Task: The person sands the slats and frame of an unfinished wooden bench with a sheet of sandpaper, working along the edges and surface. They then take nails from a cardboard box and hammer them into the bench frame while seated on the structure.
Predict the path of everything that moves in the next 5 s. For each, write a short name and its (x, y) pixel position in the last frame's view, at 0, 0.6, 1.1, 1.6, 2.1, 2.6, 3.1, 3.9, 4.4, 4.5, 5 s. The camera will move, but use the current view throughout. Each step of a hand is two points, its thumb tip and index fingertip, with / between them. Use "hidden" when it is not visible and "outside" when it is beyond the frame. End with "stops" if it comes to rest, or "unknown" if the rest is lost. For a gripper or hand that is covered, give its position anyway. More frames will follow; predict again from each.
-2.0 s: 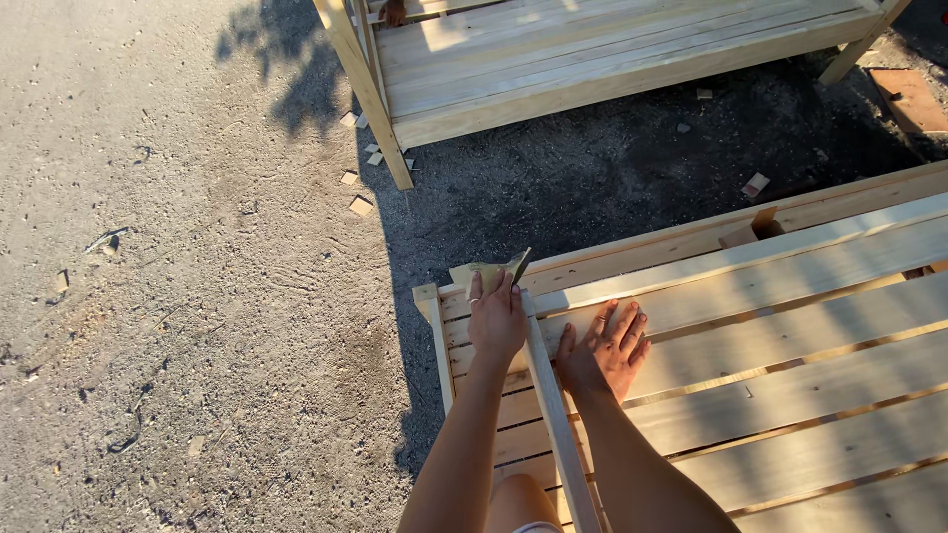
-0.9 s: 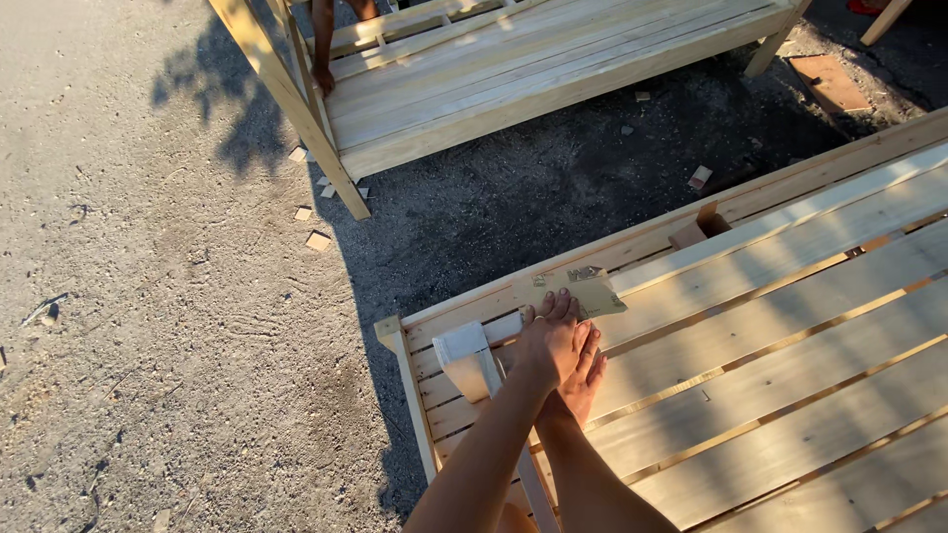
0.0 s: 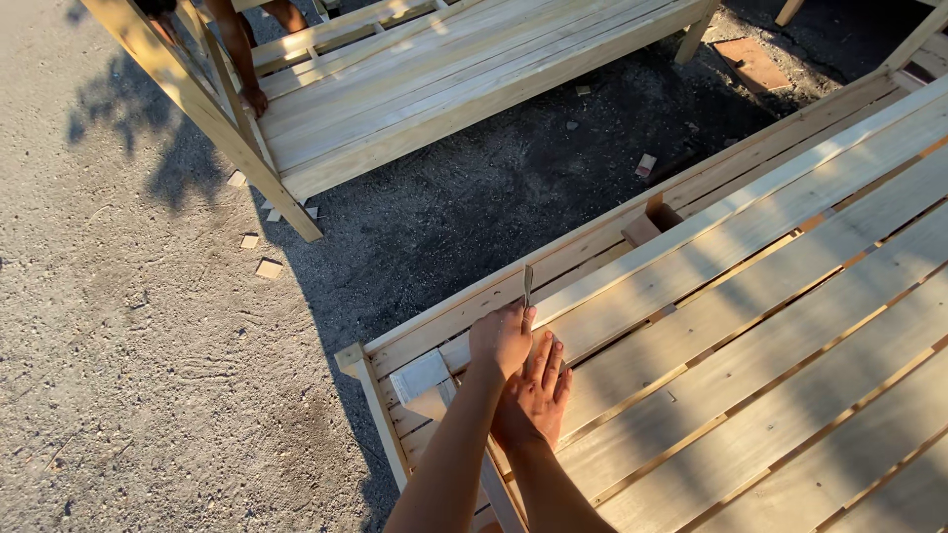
tan sandpaper sheet with black grit side: (526, 290) (553, 294) (559, 292) (559, 289) (546, 294) (471, 303) (440, 356) (443, 360) (446, 355) (452, 357) (479, 357)
left hand: (529, 311)/(524, 317) (561, 334)/(557, 298) (566, 333)/(563, 299) (567, 324)/(566, 292) (544, 311)/(543, 286) (463, 315)/(466, 288) (483, 371)/(437, 329) (463, 335)/(436, 305) (463, 337)/(437, 308) (465, 338)/(443, 311) (485, 336)/(463, 311)
right hand: (484, 386)/(526, 338) (504, 392)/(531, 343) (501, 381)/(528, 341) (510, 362)/(533, 321) (486, 378)/(529, 330) (493, 366)/(533, 326) (496, 368)/(535, 326) (497, 373)/(543, 324) (501, 364)/(540, 321) (504, 367)/(543, 323) (527, 370)/(563, 318)

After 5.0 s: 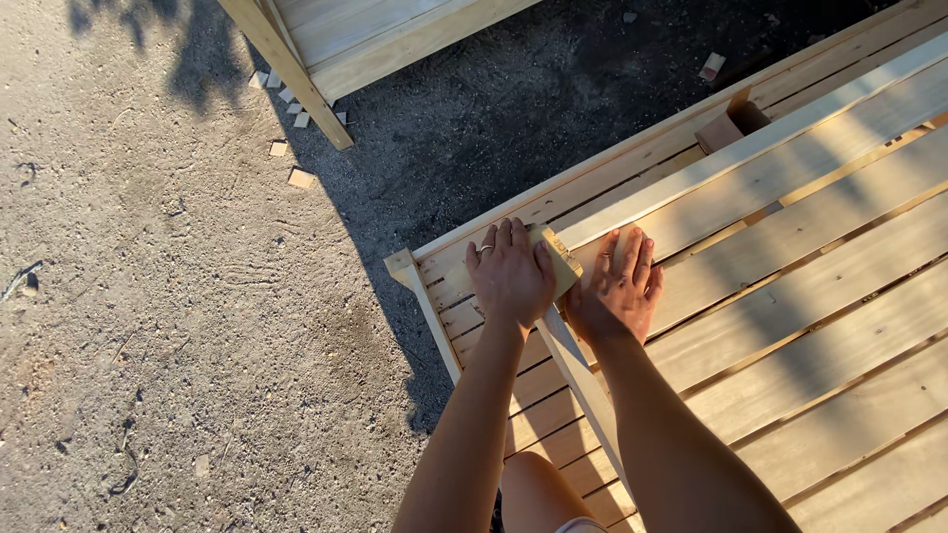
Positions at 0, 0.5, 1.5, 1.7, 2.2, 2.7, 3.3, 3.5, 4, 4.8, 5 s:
tan sandpaper sheet with black grit side: (529, 265) (536, 242) (547, 240) (554, 251) (574, 294) (573, 259) (545, 204) (576, 191) (700, 164) (806, 166) (844, 169)
left hand: (538, 244)/(513, 219) (547, 228)/(523, 204) (554, 232)/(535, 205) (557, 238)/(540, 223) (588, 275)/(574, 263) (586, 244)/(581, 235) (570, 181)/(567, 179) (595, 174)/(604, 174) (678, 165)/(691, 155) (827, 178)/(803, 198) (856, 162)/(825, 187)
right hand: (575, 281)/(618, 229) (574, 259)/(625, 208) (583, 266)/(629, 209) (585, 273)/(628, 220) (593, 318)/(620, 272) (630, 290)/(673, 290) (604, 327)/(671, 330) (602, 322)/(679, 338) (627, 375)/(658, 415) (784, 111)/(841, 168) (813, 132)/(853, 181)

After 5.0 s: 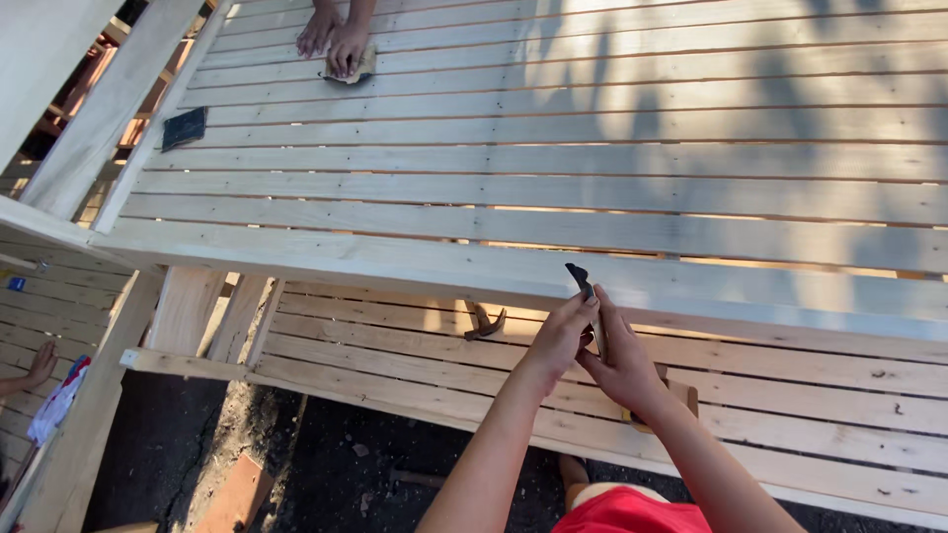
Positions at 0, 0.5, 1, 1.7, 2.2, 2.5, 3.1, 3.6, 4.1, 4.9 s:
tan sandpaper sheet with black grit side: (588, 306) (567, 300) (500, 258) (492, 248) (523, 238) (532, 240) (525, 254) (574, 219) (530, 251) (562, 252)
left hand: (587, 303)/(599, 306) (563, 276)/(567, 285) (509, 294)/(524, 258) (506, 281)/(516, 246) (542, 270)/(550, 242) (554, 270)/(565, 246) (532, 305)/(563, 273) (595, 264)/(625, 240) (535, 292)/(569, 276) (570, 294)/(604, 277)
right hand: (576, 350)/(593, 293) (587, 301)/(582, 302) (613, 312)/(661, 298) (547, 311)/(542, 315) (573, 317)/(566, 319) (600, 325)/(595, 323) (616, 316)/(658, 306) (588, 316)/(644, 338) (600, 318)/(640, 370) (586, 320)/(629, 369)

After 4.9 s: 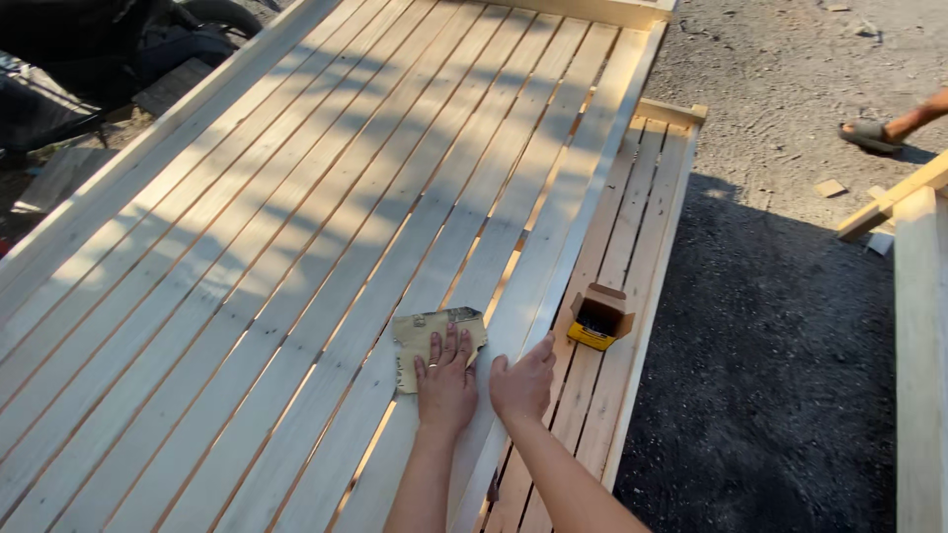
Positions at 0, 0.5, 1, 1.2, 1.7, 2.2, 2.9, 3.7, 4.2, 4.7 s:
tan sandpaper sheet with black grit side: (438, 348) (440, 337) (451, 289) (452, 298) (446, 354) (456, 299) (409, 409) (408, 445) stops
open cardboard box of nails: (598, 318) (598, 318) (598, 318) (598, 318) (598, 318) (598, 318) (598, 318) (598, 318) (591, 334) (577, 349)
left hand: (473, 363)/(468, 325) (474, 353)/(469, 316) (485, 301)/(480, 270) (485, 309)/(480, 278) (479, 371)/(474, 335) (498, 306)/(487, 276) (466, 401)/(431, 366) (493, 307)/(511, 286) (554, 390)/(557, 384) (565, 422)/(566, 418)
right hand: (504, 356)/(558, 335) (489, 360)/(545, 334) (494, 366)/(548, 342) (495, 362)/(549, 340) (504, 348)/(554, 329) (519, 346)/(569, 335) (545, 305)/(566, 290) (559, 370)/(547, 328) (609, 384)/(598, 345) (585, 358)/(590, 353)

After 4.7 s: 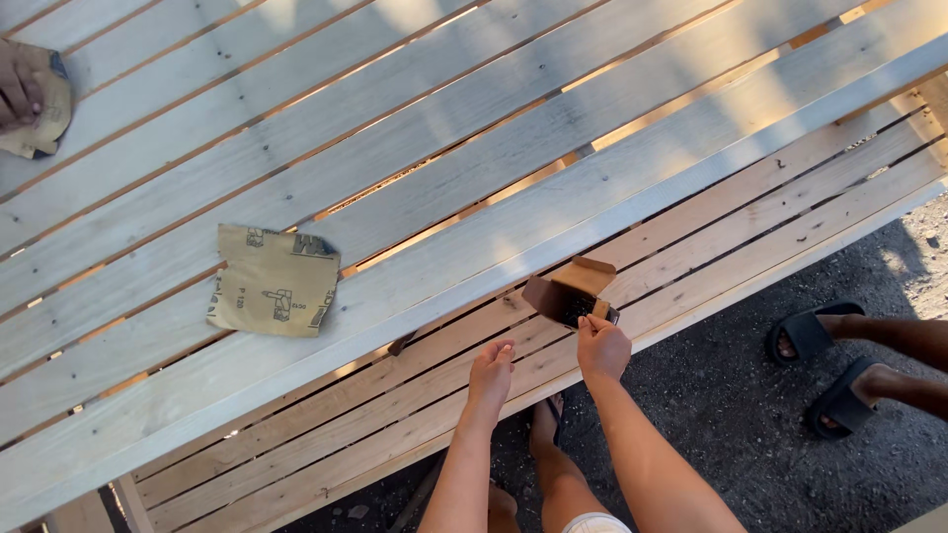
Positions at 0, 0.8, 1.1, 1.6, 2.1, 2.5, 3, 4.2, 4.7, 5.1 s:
open cardboard box of nails: (572, 296) (376, 411) (383, 410) (429, 410) (430, 462) outside outside outside stops
claw hammer with dark rusty head and wooden handle: (400, 345) (400, 345) (400, 345) (418, 274) (387, 281) (341, 476) outside outside outside outside
left hand: (511, 341)/(517, 337) (412, 404)/(433, 395) (425, 403)/(438, 382) (472, 389)/(480, 377) (476, 420)/(478, 400) (480, 477)/(475, 456) outside outside outside outside
right hand: (576, 308)/(586, 307) (440, 356)/(431, 349) (442, 336)/(425, 316) (496, 278)/(461, 265) (455, 277)/(441, 268) (410, 384)/(391, 366) outside outside outside outside

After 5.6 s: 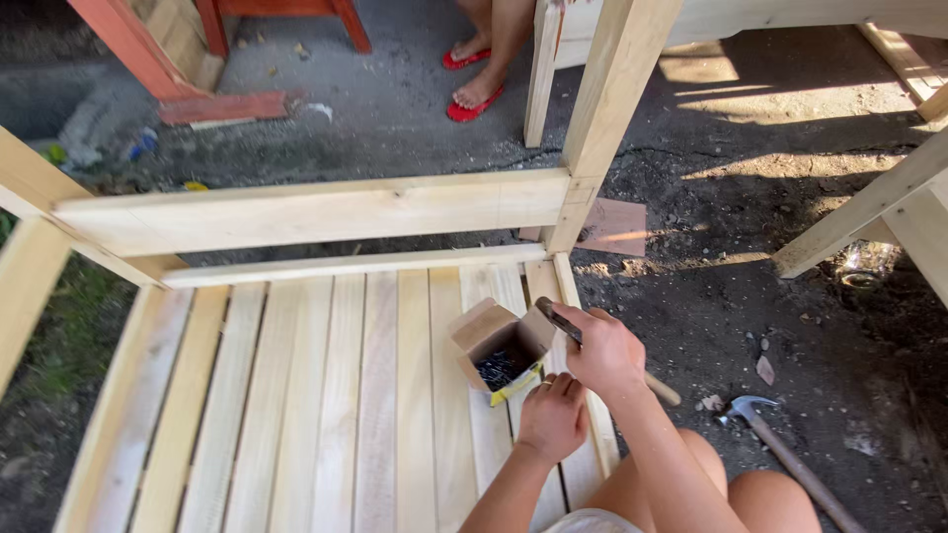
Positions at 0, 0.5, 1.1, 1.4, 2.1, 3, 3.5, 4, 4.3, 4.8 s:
open cardboard box of nails: (501, 355) (500, 335) (404, 362) (389, 363) (403, 367) (403, 361) (404, 359) (398, 357) (393, 352) (776, 317)
claw hammer with dark rusty head and wooden handle: (604, 348) (609, 323) (533, 291) (462, 367) (516, 402) (491, 428) (484, 414) (486, 413) (506, 405) (718, 440)
left hand: (578, 406)/(579, 390) (529, 360)/(533, 363) (454, 374)/(451, 369) (438, 349)/(439, 350) (494, 334)/(502, 341) (424, 365)/(429, 362) (418, 354)/(421, 348) (439, 349)/(434, 357) (445, 346)/(439, 349) (745, 360)/(751, 356)
right hand: (573, 343)/(556, 308) (592, 324)/(591, 285) (514, 287)/(518, 260) (463, 263)/(467, 263) (515, 322)/(506, 327) (476, 373)/(482, 379) (467, 352)/(477, 356) (470, 353)/(481, 357) (497, 341)/(506, 345) (809, 359)/(805, 386)

